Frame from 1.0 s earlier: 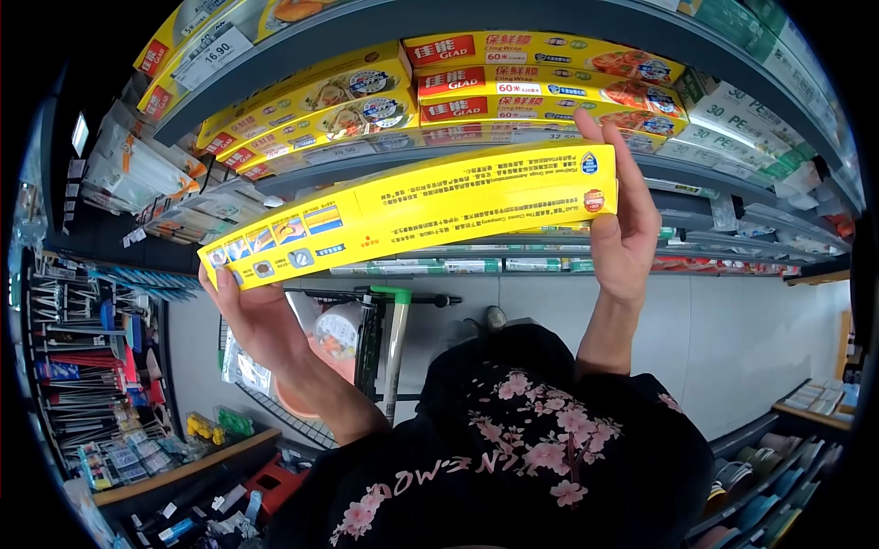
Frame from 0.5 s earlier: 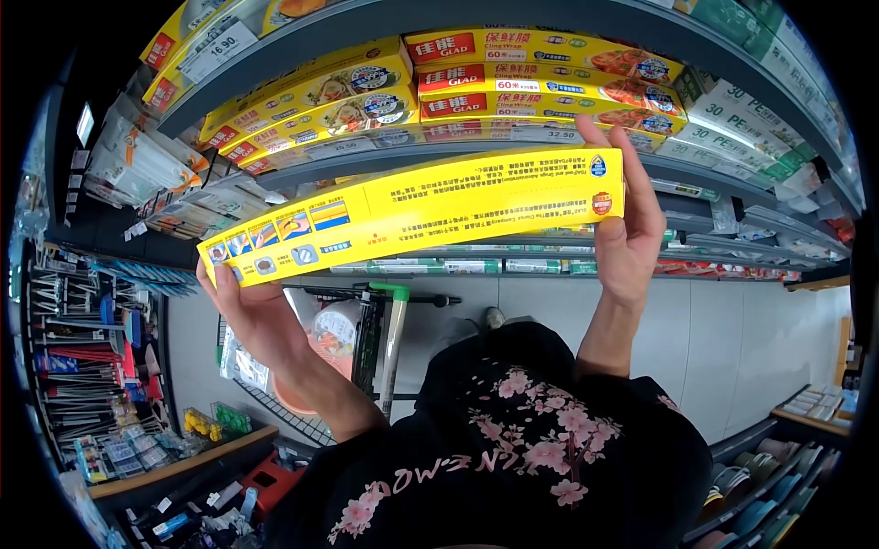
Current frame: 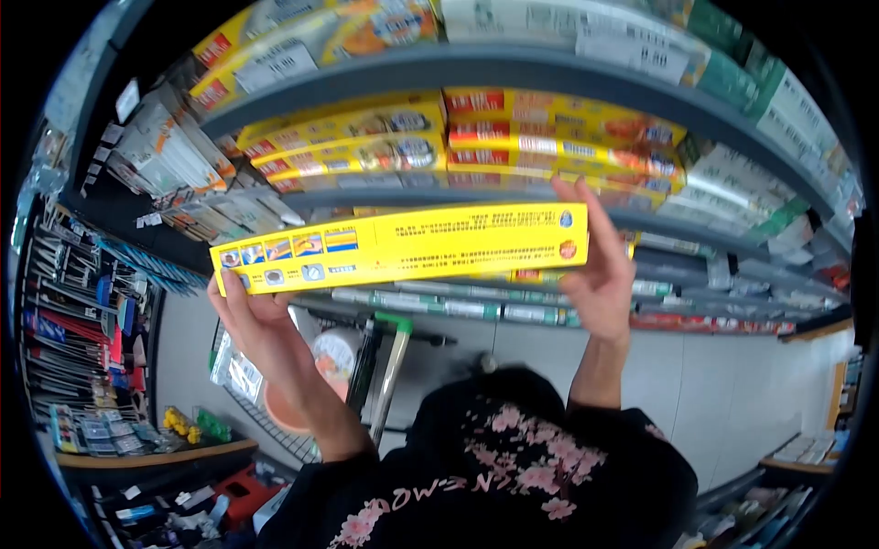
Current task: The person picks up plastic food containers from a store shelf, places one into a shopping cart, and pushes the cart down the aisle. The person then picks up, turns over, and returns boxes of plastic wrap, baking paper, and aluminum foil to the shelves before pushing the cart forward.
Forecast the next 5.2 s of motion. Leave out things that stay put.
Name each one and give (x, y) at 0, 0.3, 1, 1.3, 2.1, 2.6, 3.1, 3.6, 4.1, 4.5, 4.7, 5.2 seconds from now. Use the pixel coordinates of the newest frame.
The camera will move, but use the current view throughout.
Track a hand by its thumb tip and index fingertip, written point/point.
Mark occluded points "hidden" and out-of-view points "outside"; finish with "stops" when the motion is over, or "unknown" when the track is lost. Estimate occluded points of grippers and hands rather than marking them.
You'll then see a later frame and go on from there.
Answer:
yellow aluminum foil box: (401, 247) (339, 154) (279, 14) stops
left hand: (225, 281)/(232, 259) (155, 251)/(167, 210) (140, 107)/(158, 92) (155, 94)/(152, 81) (194, 136)/(179, 119) (350, 335)/(351, 326) (391, 435)/(375, 432) (380, 444)/(377, 447) (388, 444)/(383, 445) (393, 444)/(388, 446) (390, 440)/(385, 443) (389, 437)/(385, 440)
right hand: (558, 270)/(580, 186) (558, 147)/(584, 62) outside outside (360, 59)/outside (363, 360)/(354, 334) (396, 394)/(384, 389) (393, 396)/(390, 392) (402, 395)/(398, 388) (408, 398)/(404, 387) (404, 394)/(400, 385) (403, 391)/(399, 380)

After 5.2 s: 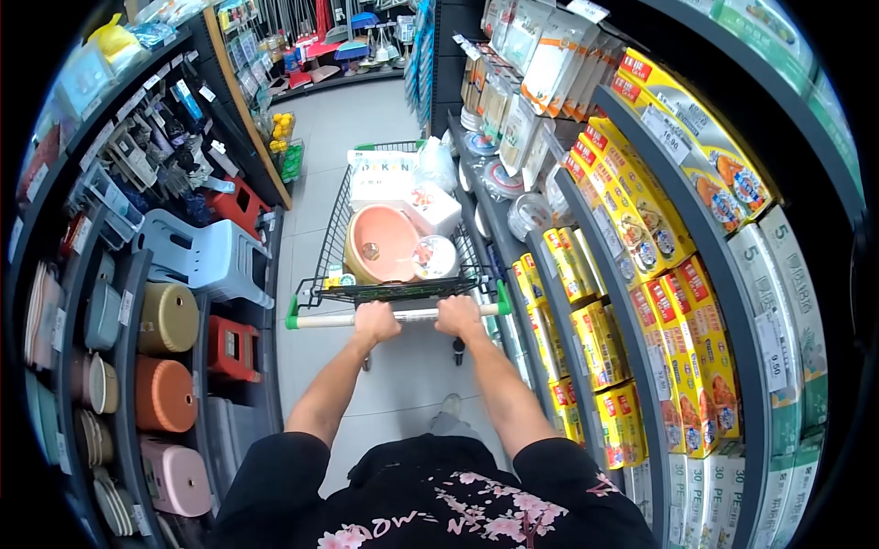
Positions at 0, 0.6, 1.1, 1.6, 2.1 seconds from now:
wire shopping cart with green trim: (394, 240) (408, 235) (399, 232) (352, 231) (333, 236)
left hand: (394, 323)/(387, 320) (405, 316)/(396, 315) (403, 317)/(394, 316) (352, 324)/(348, 323) (315, 326)/(313, 324)
right hand: (443, 322)/(450, 316) (456, 314)/(457, 309) (450, 319)/(454, 313) (398, 338)/(405, 333) (357, 341)/(365, 336)

